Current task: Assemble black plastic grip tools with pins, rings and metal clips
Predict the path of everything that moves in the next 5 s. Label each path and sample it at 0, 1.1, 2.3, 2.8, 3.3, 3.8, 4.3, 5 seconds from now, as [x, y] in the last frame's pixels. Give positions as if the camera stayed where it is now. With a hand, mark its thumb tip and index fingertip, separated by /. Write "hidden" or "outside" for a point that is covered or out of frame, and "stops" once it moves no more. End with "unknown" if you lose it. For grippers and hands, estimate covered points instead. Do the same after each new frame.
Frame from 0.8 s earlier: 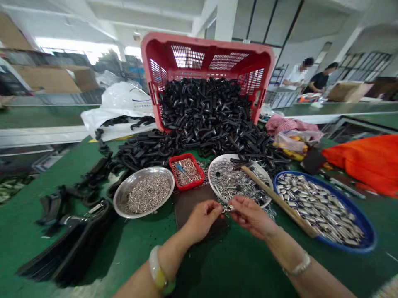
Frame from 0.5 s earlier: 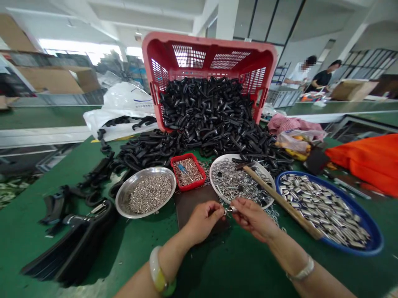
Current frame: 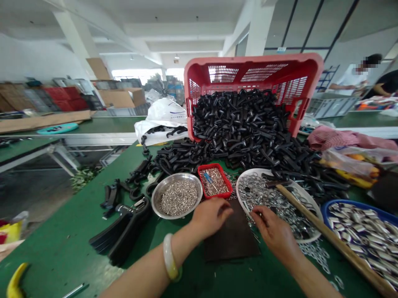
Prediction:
black plastic grip handle: hidden hidden [229, 218] [233, 230] [232, 233] [224, 228] [227, 229] [226, 232]
small metal spring clip: [250, 214] [246, 222] [263, 217] [261, 208] [240, 213] [228, 205] [229, 207] [230, 210]
left hand: [231, 209]/[229, 207] [241, 172]/[241, 168] [228, 234]/[225, 213] [233, 203]/[241, 217] [231, 206]/[239, 222] [223, 204]/[231, 215] [226, 206]/[233, 217] [228, 207]/[236, 217]
right hand: [253, 215]/[251, 214] [247, 220]/[245, 223] [264, 209]/[261, 211] [264, 201]/[260, 201] [242, 206]/[241, 207] [256, 205]/[254, 205] [260, 204]/[257, 203] [236, 215]/[230, 209]

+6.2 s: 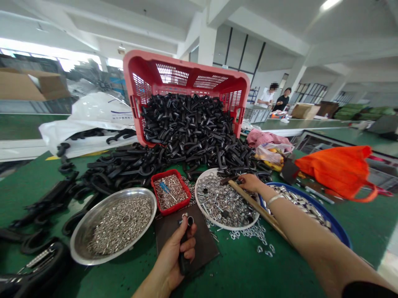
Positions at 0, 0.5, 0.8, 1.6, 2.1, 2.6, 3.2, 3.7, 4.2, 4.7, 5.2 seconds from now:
wooden-handled hammer: [256, 207] [256, 207] [256, 207] [256, 207] [256, 207] [256, 207] [256, 207] [256, 207] [259, 202] [244, 234] [247, 235]
black plastic grip handle: [184, 244] [185, 247] [176, 248] [176, 228] [178, 228] [179, 228] [183, 235] [180, 229] [180, 229] [180, 229] [187, 229]
small metal spring clip: [185, 216] [187, 218] [184, 211] [179, 209] [177, 210] [180, 210] [195, 226] [199, 227] stops
small black plastic cap: [239, 180] [213, 202] [184, 226] [193, 221] [192, 219] [190, 229] [186, 241] stops
left hand: [186, 218]/[191, 224] [187, 218]/[193, 225] [179, 222]/[186, 230] [185, 217]/[188, 218] [184, 213]/[184, 219] [196, 223]/[189, 225] [188, 250]/[184, 219] [169, 194]/[167, 194] [176, 196]/[175, 198] [183, 213]/[183, 206] [190, 216]/[190, 217]
right hand: [240, 185]/[238, 182] [209, 205]/[211, 196] [188, 232]/[183, 230] [194, 220]/[192, 220] [194, 211]/[193, 224] [198, 213]/[195, 235] [197, 226]/[199, 225] [249, 197]/[248, 194] [254, 203]/[254, 197] [234, 232]/[234, 220] [236, 233]/[237, 221]

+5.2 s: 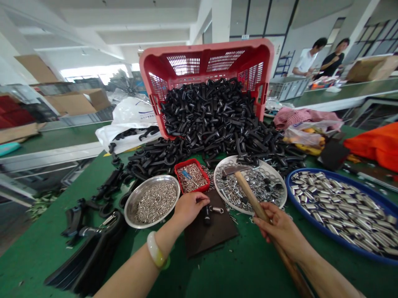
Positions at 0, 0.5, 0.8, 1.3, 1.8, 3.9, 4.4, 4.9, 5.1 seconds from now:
wooden-handled hammer: [265, 220] [264, 221] [262, 228] [263, 222] [291, 188] stops
black plastic grip handle: [206, 210] [206, 215] [202, 210] [201, 207] [203, 198] [205, 208] [208, 215] [209, 220] [210, 223]
black plastic grip handle: hidden hidden hidden hidden hidden [217, 220] [223, 232] [222, 241] [221, 248]
small metal spring clip: [218, 210] [218, 210] [217, 210] [216, 208] [214, 189] [223, 190] [221, 199] [220, 205] [218, 211]
small black plastic cap: [208, 221] [207, 222] [208, 220] [209, 217] [215, 207] hidden hidden hidden hidden
left hand: [208, 200]/[208, 201] [209, 207]/[209, 202] [209, 225]/[202, 205] [211, 223]/[200, 204] [222, 218]/[200, 198] [200, 182]/[209, 198] [206, 193]/[216, 208] [208, 198]/[212, 214] [211, 199]/[211, 217]
right hand: [253, 217]/[255, 207] [258, 223]/[253, 208] [258, 228]/[242, 210] [256, 224]/[243, 206] [235, 188]/[229, 185] [217, 193]/[219, 196] [214, 203]/[216, 206] [214, 209]/[216, 214] [214, 214]/[215, 215]

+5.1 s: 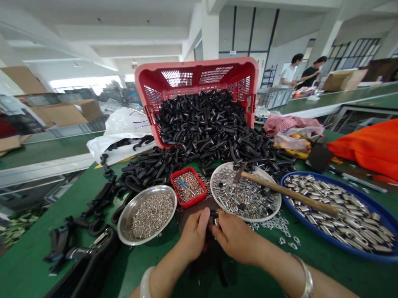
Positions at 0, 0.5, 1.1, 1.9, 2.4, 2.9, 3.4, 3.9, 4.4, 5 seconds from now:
black plastic grip handle: [208, 233] [213, 219] [208, 226] [197, 231] [197, 231] [197, 231] [204, 226] [208, 227] [206, 226] [205, 226]
black plastic grip handle: [221, 260] [213, 201] [210, 208] [194, 215] [194, 215] [194, 215] [208, 210] stops
small black plastic cap: hidden [223, 230] [214, 237] [214, 236] [214, 236] [214, 236] [214, 236] stops
left hand: [208, 208]/[209, 227] [227, 234]/[204, 198] [217, 243]/[208, 203] [187, 192]/[184, 192] [187, 192]/[185, 191] [186, 189]/[188, 186] [203, 211]/[201, 212] [209, 218]/[205, 216] [214, 242]/[205, 214] [214, 242]/[203, 206]
right hand: [212, 223]/[214, 224] [212, 202]/[210, 209] [251, 188]/[248, 189] [225, 187]/[226, 188] [195, 186]/[195, 187] [194, 185]/[194, 186] [221, 205]/[221, 206] [221, 205]/[220, 207] [215, 208]/[214, 208] [220, 211]/[217, 209]

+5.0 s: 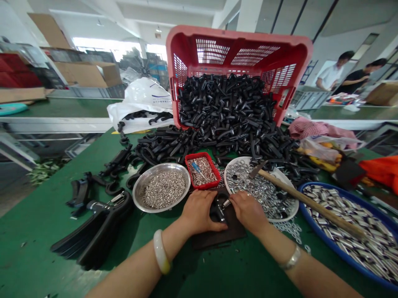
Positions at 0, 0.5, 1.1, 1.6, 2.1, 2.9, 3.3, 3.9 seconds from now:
wooden-handled hammer: [302, 198] [302, 198] [300, 194] [287, 229] [303, 208] [307, 215] stops
blue-handled awl: [197, 168] [197, 168] [197, 168] [197, 168] [197, 168] [197, 168] [197, 168] [199, 158]
black plastic grip handle: [216, 212] [218, 213] [214, 212] [214, 211] [217, 215] [208, 199] [206, 199] [203, 197]
black plastic grip handle: [220, 197] [222, 197] [221, 200] [219, 200] [214, 199] [215, 221] [214, 222] [212, 222]
small black plastic cap: [223, 220] [223, 221] [221, 223] [221, 223] [221, 224] [209, 191] hidden hidden
left hand: [226, 229]/[217, 193] [227, 230]/[220, 201] [226, 233]/[217, 194] [226, 233]/[216, 195] [221, 228]/[218, 204] [217, 201]/[207, 205] [210, 200]/[204, 190] [210, 200]/[204, 191]
right hand: [234, 202]/[229, 200] [239, 211]/[229, 199] [289, 192]/[284, 188] [274, 226]/[257, 208] [291, 202]/[283, 192] [229, 204]/[227, 203] [222, 184]/[219, 184] [198, 163]/[199, 161]

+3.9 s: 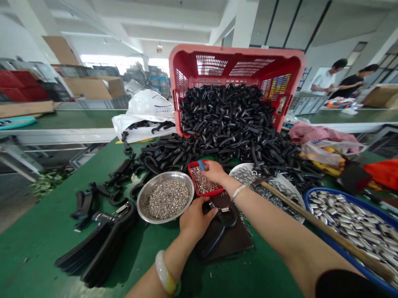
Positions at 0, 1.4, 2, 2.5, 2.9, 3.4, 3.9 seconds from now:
blue-handled awl: [201, 166] [229, 201] [238, 196] [219, 181] [207, 173] stops
black plastic grip handle: [207, 206] [208, 205] [207, 206] [204, 220] [204, 220] [204, 220] [215, 215]
black plastic grip handle: [218, 233] [212, 238] [213, 238] [213, 242] [213, 242] [213, 242] [215, 238]
left hand: [214, 209]/[208, 200] [213, 206]/[209, 200] [213, 207]/[208, 199] [176, 204]/[174, 202] [172, 197]/[171, 198] [172, 195]/[170, 197] [216, 212]/[215, 211]
right hand: [201, 171]/[202, 169] [222, 204]/[228, 204] [230, 199]/[234, 196] [198, 178]/[200, 178] [179, 193]/[177, 193] [217, 197]/[218, 199] [233, 205]/[226, 199]

